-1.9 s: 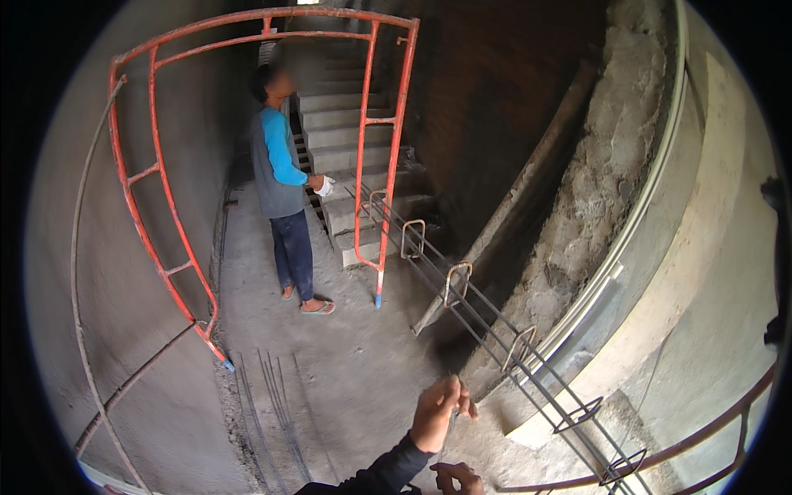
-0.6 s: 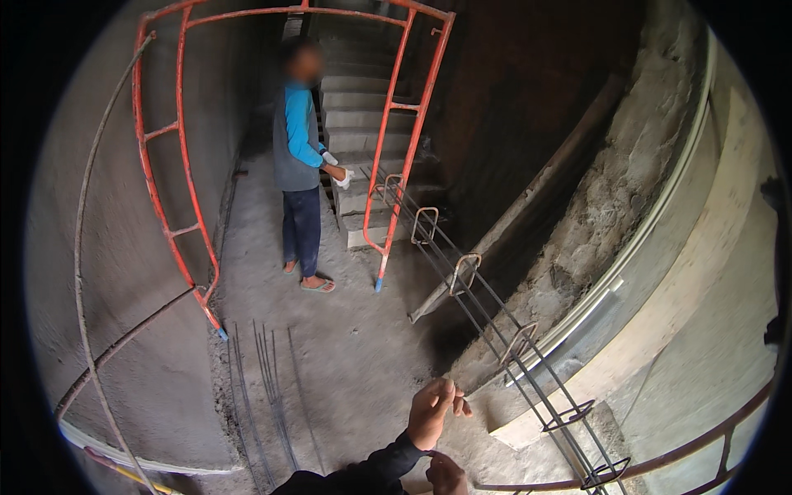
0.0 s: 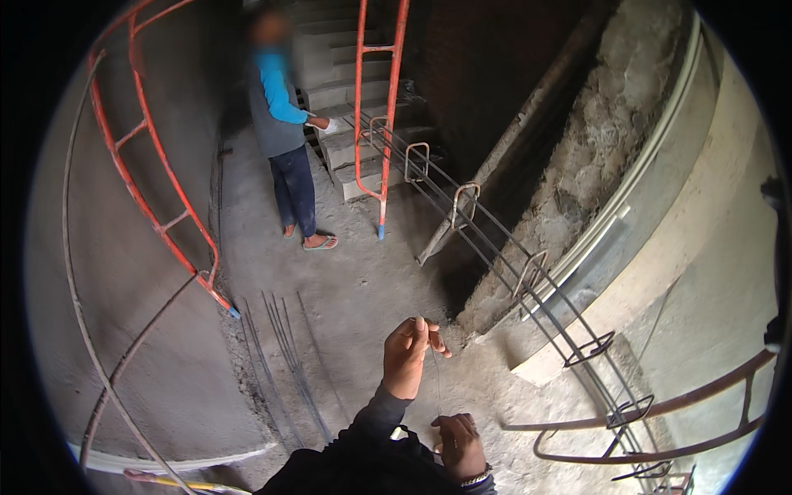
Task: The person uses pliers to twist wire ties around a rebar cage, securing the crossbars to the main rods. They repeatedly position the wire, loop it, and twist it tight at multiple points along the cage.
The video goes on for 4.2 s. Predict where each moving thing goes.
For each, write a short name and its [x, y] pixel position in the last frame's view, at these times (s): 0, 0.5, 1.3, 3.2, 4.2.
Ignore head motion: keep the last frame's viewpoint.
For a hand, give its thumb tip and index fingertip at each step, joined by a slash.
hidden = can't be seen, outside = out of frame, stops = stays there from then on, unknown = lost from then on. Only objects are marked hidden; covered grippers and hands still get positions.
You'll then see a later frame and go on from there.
thin tie wire: [438, 386] [437, 397] [440, 384] [388, 381] hidden
left hand: [420, 321]/[436, 332] [411, 321]/[417, 323] [411, 328]/[421, 327] [376, 312]/[377, 313] [437, 375]/[439, 383]
right hand: [442, 431]/[436, 424] [446, 443]/[444, 430] [445, 413]/[448, 398] [411, 410]/[400, 412] [423, 430]/[417, 428]

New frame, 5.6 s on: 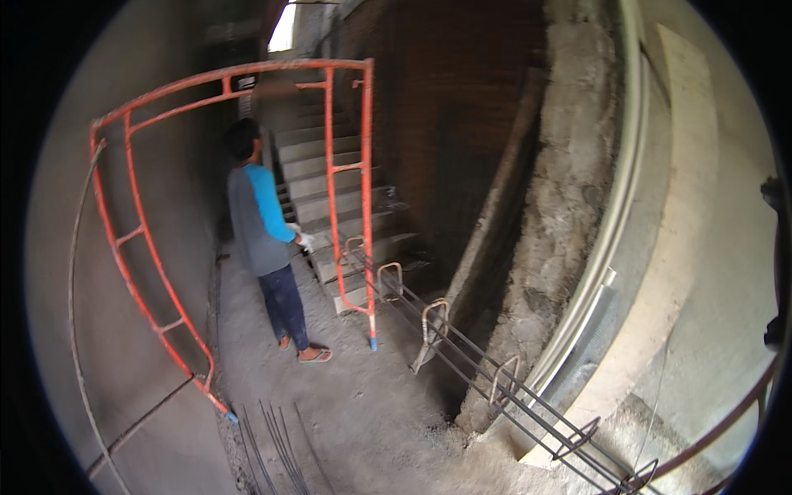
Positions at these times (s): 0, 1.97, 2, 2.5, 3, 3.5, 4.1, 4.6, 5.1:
square rebar stirrup: [577, 438] outside stops
left hand: [372, 481]/[365, 477] outside outside outside outside outside outside/[627, 482] outside/[628, 490] outside

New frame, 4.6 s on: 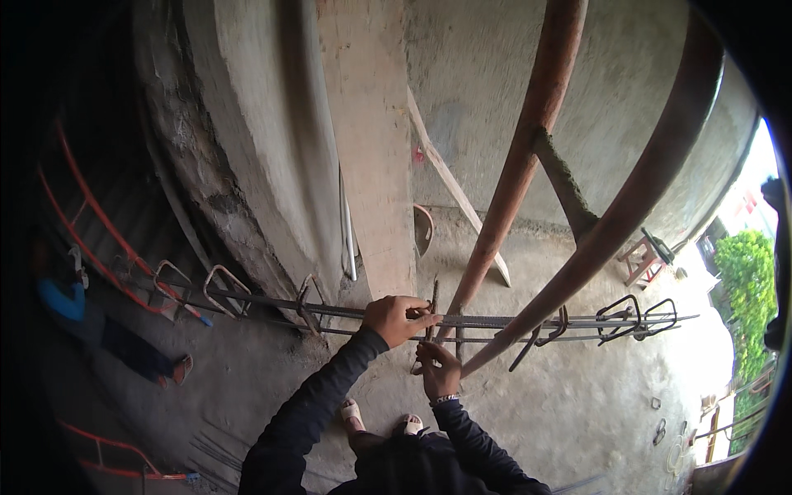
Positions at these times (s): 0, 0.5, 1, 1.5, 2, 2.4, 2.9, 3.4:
thin tie wire: [423, 339] [440, 363] [437, 307] [431, 304] [430, 307] [430, 308] [437, 311] [438, 305]
right hand: [420, 351]/[421, 344] [442, 384]/[448, 369] [452, 310]/[448, 291] [431, 291]/[430, 288] [435, 284]/[435, 279] [434, 300]/[439, 295] [449, 306]/[454, 299] [454, 306]/[452, 300]

